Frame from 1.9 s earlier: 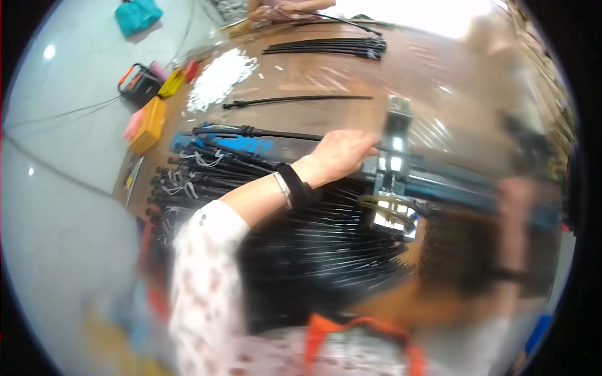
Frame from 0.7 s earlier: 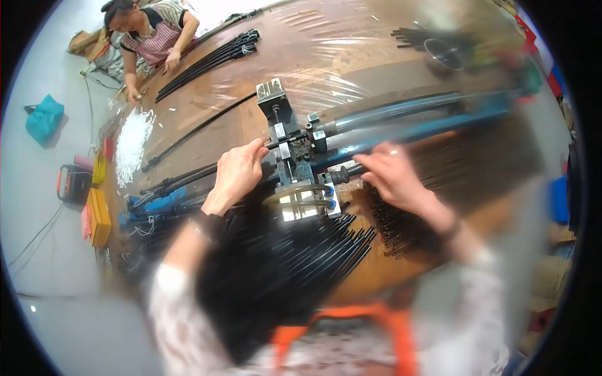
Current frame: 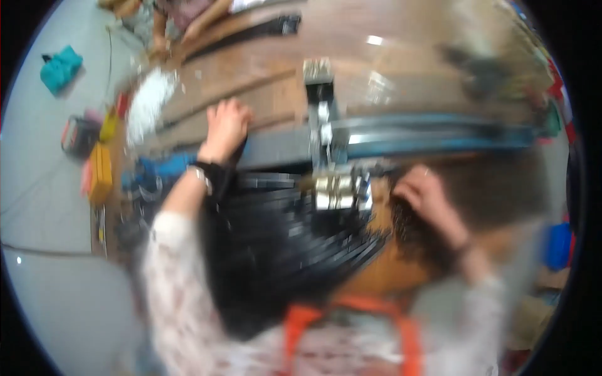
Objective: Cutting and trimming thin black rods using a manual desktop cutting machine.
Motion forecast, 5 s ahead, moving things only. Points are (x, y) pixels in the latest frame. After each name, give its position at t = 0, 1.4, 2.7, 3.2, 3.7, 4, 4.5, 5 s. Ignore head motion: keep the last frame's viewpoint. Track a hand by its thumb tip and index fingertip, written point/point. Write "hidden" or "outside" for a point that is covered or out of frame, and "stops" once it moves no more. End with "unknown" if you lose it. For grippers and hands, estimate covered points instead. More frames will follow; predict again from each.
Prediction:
thin black rod with end fitting: hidden (285, 262) (309, 151) (291, 147) (260, 145) (245, 148) (260, 141) (180, 104)
long thin coil spring: hidden hidden (472, 175) (466, 177) (477, 166) (470, 157) (473, 170) (400, 22)
left hand: (252, 120)/(252, 120) (319, 252)/(320, 248) (349, 154)/(365, 143) (344, 160)/(355, 149) (310, 163)/(343, 140) (316, 157)/(356, 130) (297, 158)/(333, 137) (196, 95)/(197, 78)
right hand: (402, 193)/(406, 192) (374, 223)/(374, 216) (445, 175)/(447, 154) (434, 173)/(436, 161) (446, 163)/(450, 144) (436, 164)/(448, 141) (409, 162)/(422, 139) (392, 125)/(388, 117)

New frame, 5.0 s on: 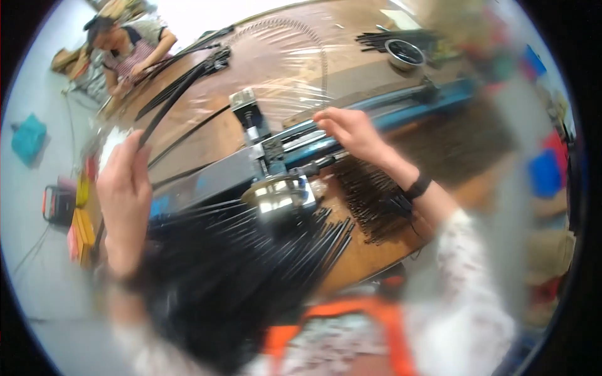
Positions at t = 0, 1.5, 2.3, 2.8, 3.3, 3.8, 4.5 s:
thin black rod with end fitting: (130, 162) (181, 184) (194, 179) (184, 163) (181, 169) stops
thin black rod with end fitting: hidden hidden hidden hidden hidden (268, 253) (285, 229)
left hand: (138, 151)/(135, 137) (240, 156)/(235, 159) (240, 153)/(234, 155) (223, 149)/(216, 151) (270, 245)/(268, 241) (286, 255)/(294, 239) (309, 220)/(321, 202)
right hand: (319, 123)/(314, 117) (406, 93)/(405, 90) (348, 167)/(341, 153) (352, 194)/(355, 172) (351, 173)/(351, 169) (354, 195)/(349, 193) (378, 188)/(376, 172)

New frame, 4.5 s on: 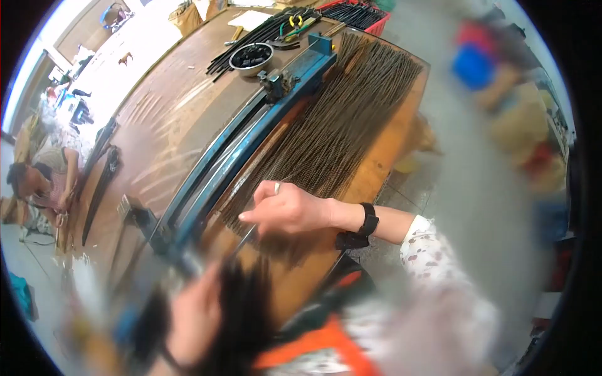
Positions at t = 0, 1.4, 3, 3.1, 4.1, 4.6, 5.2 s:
thin black rod with end fitting: (193, 305) (170, 217) (97, 323) (98, 326) (126, 290) (134, 286) (139, 281)
long thin coil spring: (306, 150) (316, 112) (102, 158) (93, 160) hidden hidden hidden
left hand: (214, 286)/(216, 266) (204, 192)/(215, 175) (91, 310)/(85, 303) (92, 314)/(86, 308) (151, 250)/(149, 251) stops
right hand: (260, 225)/(244, 216) (306, 120)/(305, 103) (146, 230)/(144, 226) (142, 235)/(140, 231) (251, 112)/(251, 110) (253, 115)/(249, 112) (232, 216)/(215, 206)

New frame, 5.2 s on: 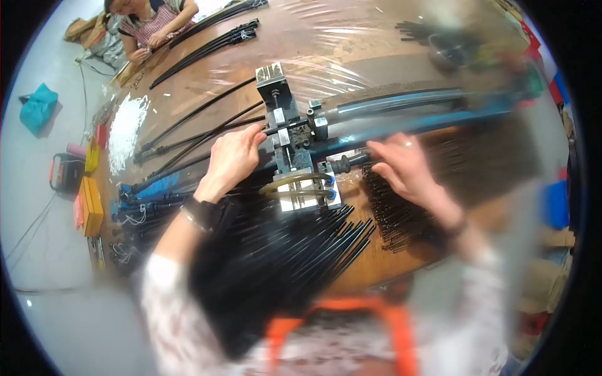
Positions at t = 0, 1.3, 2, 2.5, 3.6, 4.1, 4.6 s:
thin black rod with end fitting: (209, 157) (195, 152) (195, 152) (195, 152) hidden hidden hidden
thin black rod with end fitting: hidden hidden (256, 238) (242, 243) (271, 145) (207, 186) (194, 191)
long thin coil spring: hidden hidden hidden (430, 199) (461, 153) (429, 168) (398, 152)
left hand: (262, 134)/(256, 135) (249, 214)/(248, 211) (330, 232)/(329, 220) (341, 236)/(340, 226) (288, 141)/(316, 126) (272, 172)/(306, 145) (249, 184)/(275, 156)
right hand: (377, 167)/(372, 147) (363, 193)/(362, 187) (362, 220)/(362, 213) (364, 223)/(360, 212) (394, 151)/(405, 109) (377, 152)/(368, 135) (351, 167)/(344, 139)

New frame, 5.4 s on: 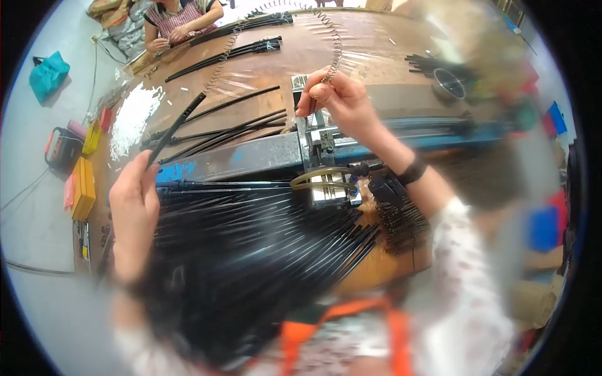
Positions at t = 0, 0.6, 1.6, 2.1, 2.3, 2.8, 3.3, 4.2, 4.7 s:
thin black rod with end fitting: (139, 177) (140, 181) (212, 154) (233, 148) (236, 148) (237, 134) (221, 139) hidden hidden
thin black rod with end fitting: hidden hidden hidden hidden hidden hidden hidden (274, 225) (288, 214)
long thin coil spring: (287, 8) (246, 53) hidden hidden hidden hidden hidden hidden hidden
left hand: (150, 168)/(147, 154) (158, 168)/(157, 153) (291, 136)/(282, 141) (286, 138)/(280, 136) (283, 138)/(277, 137) (268, 132)/(261, 131) (272, 192)/(272, 189) (321, 228)/(318, 223) (348, 221)/(350, 214)
right hand: (312, 87)/(305, 93) (326, 127)/(325, 121) (436, 126)/(435, 122) (393, 181)/(392, 165) (384, 177)/(382, 159) (378, 203)/(377, 171) (389, 181)/(389, 177) (358, 227)/(359, 217) (372, 216)/(377, 200)

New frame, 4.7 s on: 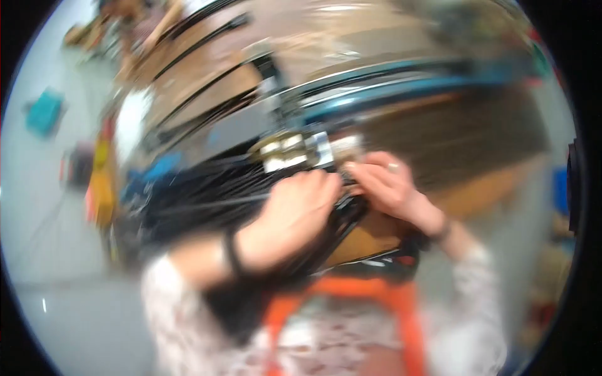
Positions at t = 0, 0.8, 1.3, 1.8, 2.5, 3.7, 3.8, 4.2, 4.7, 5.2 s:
thin black rod with end fitting: (249, 198) (249, 104) (217, 134) (110, 145) (129, 192) (196, 139) (195, 140) (196, 135) (187, 134) (187, 134)
long thin coil spring: hidden (474, 105) (412, 119) outside hidden hidden hidden hidden hidden hidden
left hand: (319, 197)/(321, 188) (266, 109)/(287, 90) (233, 132)/(260, 107) (127, 123)/(122, 111) (152, 166)/(148, 155) (249, 113)/(241, 118) (247, 114)/(239, 119) (246, 112)/(236, 116) (240, 160)/(238, 161) (252, 189)/(257, 179)
right hand: (353, 186)/(350, 168) (396, 117)/(392, 95) (350, 122)/(351, 87) (304, 89)/(301, 85) (341, 67)/(342, 69) (372, 134)/(368, 115) (362, 135)/(358, 116) (348, 142)/(341, 122) (370, 150)/(370, 144) (370, 154)/(376, 153)

